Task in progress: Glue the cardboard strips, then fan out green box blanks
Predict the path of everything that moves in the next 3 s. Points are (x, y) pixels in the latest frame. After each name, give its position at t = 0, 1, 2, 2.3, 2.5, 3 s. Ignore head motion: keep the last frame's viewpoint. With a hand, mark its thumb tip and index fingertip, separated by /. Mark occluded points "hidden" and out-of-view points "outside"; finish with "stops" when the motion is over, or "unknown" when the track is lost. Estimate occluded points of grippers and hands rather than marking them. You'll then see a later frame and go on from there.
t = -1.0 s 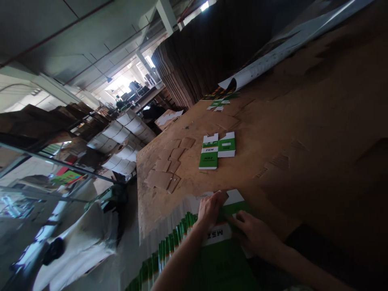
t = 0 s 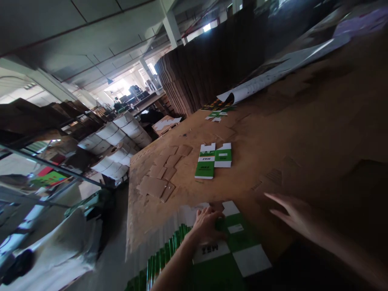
green and white box blank: hidden (233, 249) (230, 253) (219, 259) hidden hidden
left hand: (227, 238)/(226, 218) (222, 208)/(222, 214) (229, 234)/(224, 216) (210, 201)/(206, 192) (226, 208)/(225, 201) (221, 204)/(222, 210)

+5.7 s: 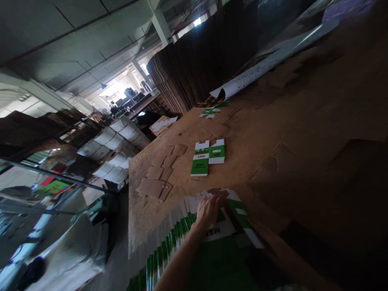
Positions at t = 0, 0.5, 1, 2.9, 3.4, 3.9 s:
green and white box blank: (224, 241) (228, 240) (219, 247) hidden hidden hidden
green and white box blank: hidden hidden (260, 219) (222, 246) hidden hidden
left hand: (219, 202)/(222, 200) (227, 214)/(223, 199) (210, 189)/(216, 196) (214, 190)/(215, 191) (225, 202)/(227, 205) (228, 208)/(226, 201)
right hand: (256, 239)/(243, 228) (286, 237)/(262, 212) (267, 203)/(258, 192) unknown

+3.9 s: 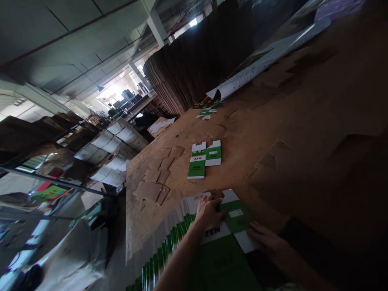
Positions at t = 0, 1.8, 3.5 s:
left hand: (226, 210)/(224, 204) (216, 195)/(219, 199) (225, 201)/(227, 203)
right hand: (255, 241)/(244, 231) (257, 233)/(248, 225) (283, 224)/(283, 238)

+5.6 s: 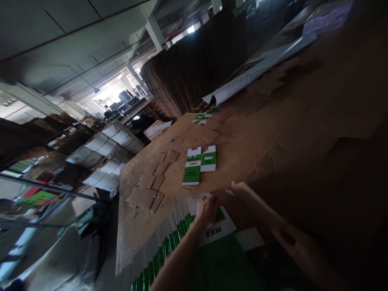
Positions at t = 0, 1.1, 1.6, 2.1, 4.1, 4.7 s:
green and white box blank: (229, 241) (229, 241) (208, 260) hidden hidden hidden
green and white box blank: hidden hidden (241, 233) (228, 240) hidden hidden
left hand: (217, 201)/(220, 203) (227, 212)/(222, 208) (216, 195)/(210, 181) (218, 202)/(221, 203) (223, 204)/(223, 207) (227, 212)/(223, 203)
right hand: (269, 226)/(265, 227) (300, 222)/(286, 201) (248, 225)/(237, 215) (274, 231)/(267, 232) (281, 226)/(287, 244) (253, 242)/(239, 231)

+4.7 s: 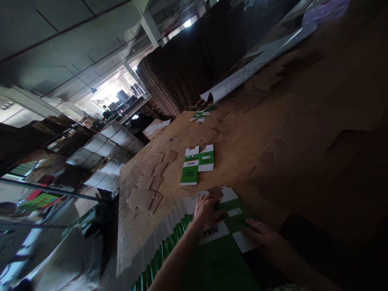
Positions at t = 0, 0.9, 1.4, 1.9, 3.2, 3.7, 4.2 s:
green and white box blank: hidden (255, 214) (231, 233) (225, 235) (223, 241) hidden hidden
green and white box blank: hidden hidden hidden hidden (253, 211) (232, 231) (229, 233)
left hand: (226, 211)/(222, 203) (208, 187)/(211, 186) (227, 202)/(228, 202) (217, 195)/(220, 199) (209, 184)/(210, 184) (224, 198)/(225, 199) (226, 202)/(224, 195)
right hand: (251, 241)/(238, 231) (263, 199)/(256, 194) (272, 228)/(271, 235) (252, 233)/(241, 223) (259, 196)/(249, 189) (275, 212)/(281, 227) (256, 232)/(242, 217)

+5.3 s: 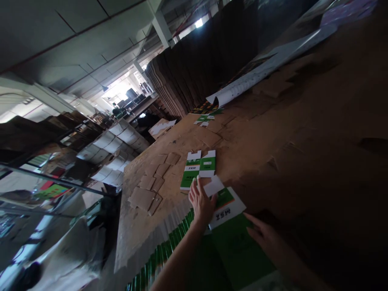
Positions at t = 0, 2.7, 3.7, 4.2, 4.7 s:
green and white box blank: hidden (229, 238) (228, 240) (223, 245) hidden
left hand: (213, 194)/(202, 178) (220, 203)/(223, 202) (227, 209)/(226, 199) (219, 191)/(219, 190) (228, 200)/(228, 204)

